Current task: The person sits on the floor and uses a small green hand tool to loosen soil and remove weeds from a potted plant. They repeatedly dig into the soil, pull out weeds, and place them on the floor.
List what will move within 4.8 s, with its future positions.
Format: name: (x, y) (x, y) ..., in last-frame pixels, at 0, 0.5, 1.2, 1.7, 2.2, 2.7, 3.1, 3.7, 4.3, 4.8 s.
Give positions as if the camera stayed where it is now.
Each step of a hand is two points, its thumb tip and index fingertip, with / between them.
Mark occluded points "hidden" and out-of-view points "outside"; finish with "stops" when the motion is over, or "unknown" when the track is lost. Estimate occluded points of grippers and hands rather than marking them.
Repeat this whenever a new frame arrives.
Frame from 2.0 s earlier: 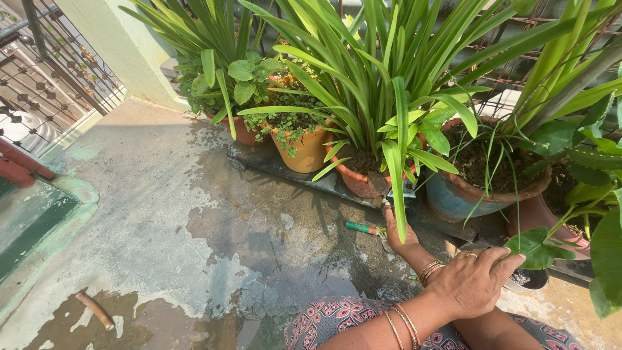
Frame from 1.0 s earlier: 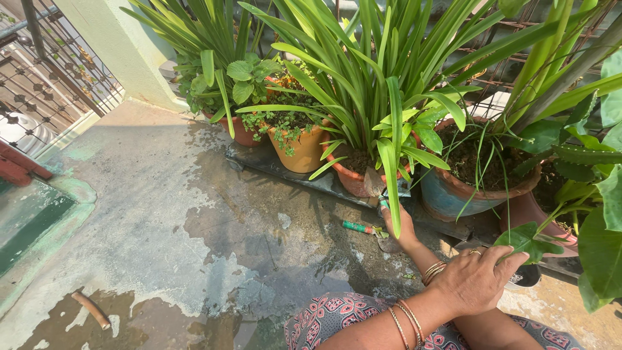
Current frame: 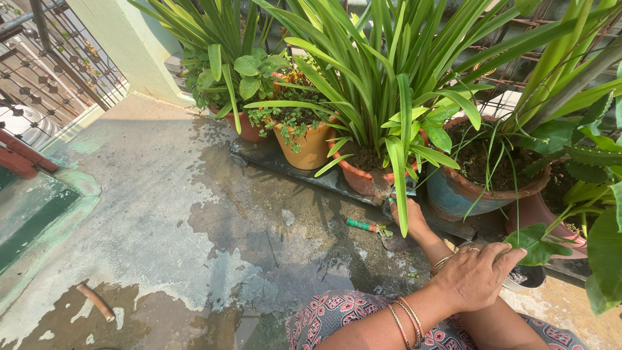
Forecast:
small trowel with green handle: (389, 198) (403, 190) (395, 187) (387, 171) hidden hidden hidden (483, 217) (492, 217) (478, 221)
left hand: (501, 278)/(517, 251) (503, 277)/(521, 251) (481, 270)/(497, 244) (477, 266)/(490, 239) (482, 272)/(499, 243) (491, 272)/(510, 244) (487, 250)/(499, 221) (477, 240)/(479, 209) (479, 248)/(480, 216) (442, 272)/(429, 241)
right hand: (392, 204)/(393, 195) (411, 195)/(412, 188) (400, 196)/(403, 193) (396, 191)/(392, 177) (406, 201)/(401, 184) (406, 200)/(407, 189) (418, 196)/(411, 181) (491, 239)/(492, 216) (505, 244)/(504, 218) (495, 244)/(492, 224)

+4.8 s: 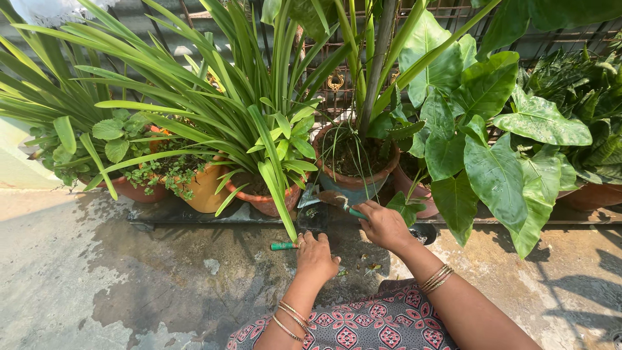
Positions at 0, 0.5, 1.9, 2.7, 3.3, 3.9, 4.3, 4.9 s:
small trowel with green handle: (345, 206) (353, 215) (393, 201) (428, 203) (422, 190) (410, 165) hidden hidden
left hand: (338, 260)/(321, 238) (333, 263)/(315, 241) (348, 261)/(331, 239) (354, 263)/(337, 241) (351, 261)/(334, 238) (348, 265)/(331, 243) (344, 273)/(328, 247) (345, 280)/(330, 254)
right hand: (362, 221)/(355, 205) (359, 224)/(356, 216) (399, 220)/(394, 208) (427, 223)/(427, 216) (419, 206)/(419, 189) (405, 179)/(407, 163) (410, 155)/(408, 148) (408, 141)/(409, 135)

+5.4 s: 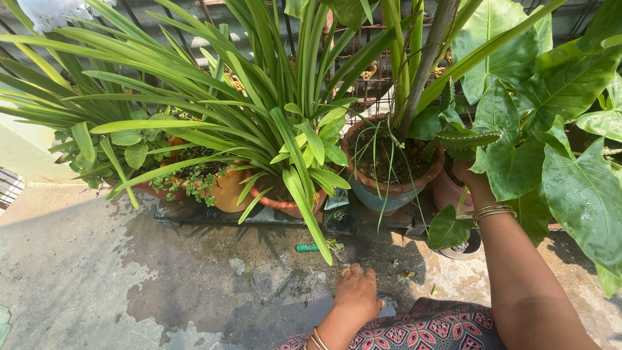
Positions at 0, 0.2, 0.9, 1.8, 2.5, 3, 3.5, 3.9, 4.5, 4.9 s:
small trowel with green handle: hidden hidden (454, 183) (453, 179) (445, 152) hidden hidden hidden hidden (439, 150)
left hand: (382, 307)/(364, 274) (383, 307)/(365, 274) (382, 304)/(364, 271) (383, 303)/(365, 269) (380, 302)/(363, 268) (371, 299)/(355, 267) (369, 298)/(353, 268) (370, 300)/(354, 268) (375, 301)/(358, 270) (377, 303)/(361, 270)
right hand: (457, 147)/(456, 142) (450, 168)/(449, 165) (450, 197)/(457, 193) (443, 195)/(457, 176) (444, 164)/(450, 153) (436, 152)/(438, 136) (435, 146)/(440, 129) (436, 148)/(442, 133) (432, 151)/(437, 140) (440, 158)/(449, 135)

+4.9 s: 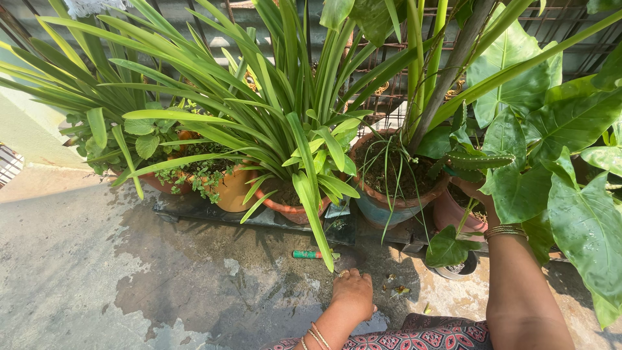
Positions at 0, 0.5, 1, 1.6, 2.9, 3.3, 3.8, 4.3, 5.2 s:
small trowel with green handle: (446, 168) (445, 171) (444, 174) (459, 197) (418, 184) (422, 169) (422, 171) (420, 175) (419, 181)
left hand: (374, 313)/(360, 279) (376, 313)/(362, 280) (376, 314)/(362, 278) (376, 312)/(363, 279) (357, 313)/(345, 279) (349, 315)/(335, 284) (350, 313)/(337, 282) (361, 311)/(348, 279) (370, 311)/(356, 279)
right hand: (447, 176)/(457, 155) (456, 181)/(469, 154) (449, 185)/(446, 167) (466, 200)/(468, 194) (406, 203)/(422, 185) (412, 188)/(425, 169) (412, 187)/(419, 181) (410, 192)/(415, 185) (391, 200)/(410, 196)

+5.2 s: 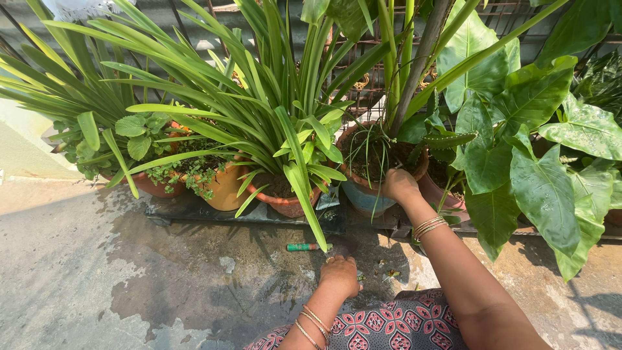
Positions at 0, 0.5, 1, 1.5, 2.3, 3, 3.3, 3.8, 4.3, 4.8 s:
small trowel with green handle: (398, 167) (406, 169) (404, 176) (407, 176) (413, 168) (395, 181) (374, 180) (382, 180) (380, 199) (378, 205)
right hand: (373, 187)/(391, 182) (409, 188)/(408, 173) (410, 186)/(409, 175) (416, 188)/(411, 174) (419, 183)/(415, 172) (396, 201)/(398, 199) (384, 206)/(378, 182) (385, 210)/(383, 183) (373, 233)/(382, 203) (373, 235)/(379, 229)

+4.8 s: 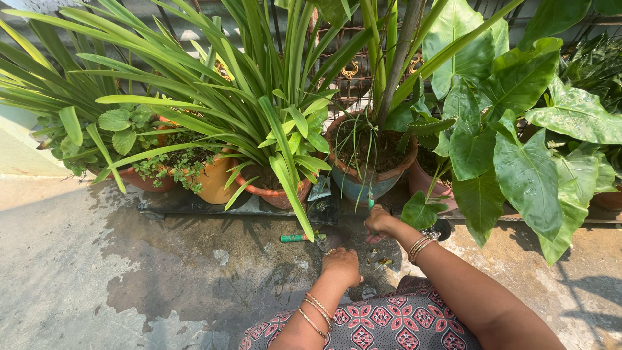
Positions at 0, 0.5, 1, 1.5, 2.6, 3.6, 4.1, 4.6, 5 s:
small trowel with green handle: (370, 193) (375, 189) (371, 192) (360, 182) (325, 200) (314, 196) (308, 199) (315, 196) (314, 198)
left hand: (362, 283)/(348, 256) (366, 282)/(352, 255) (356, 240)/(345, 223) (353, 213)/(347, 208) (326, 214)/(333, 219) (318, 216)/(329, 221) (313, 218)/(324, 223) (320, 214)/(330, 220) (323, 212)/(331, 219)
right hand: (365, 223)/(371, 218) (372, 220)/(376, 220) (367, 218)/(372, 209) (352, 203)/(350, 204) (343, 237)/(335, 218) (387, 167)/(381, 151) (380, 150)/(392, 149) (385, 153)/(387, 149) (381, 166)/(381, 161)

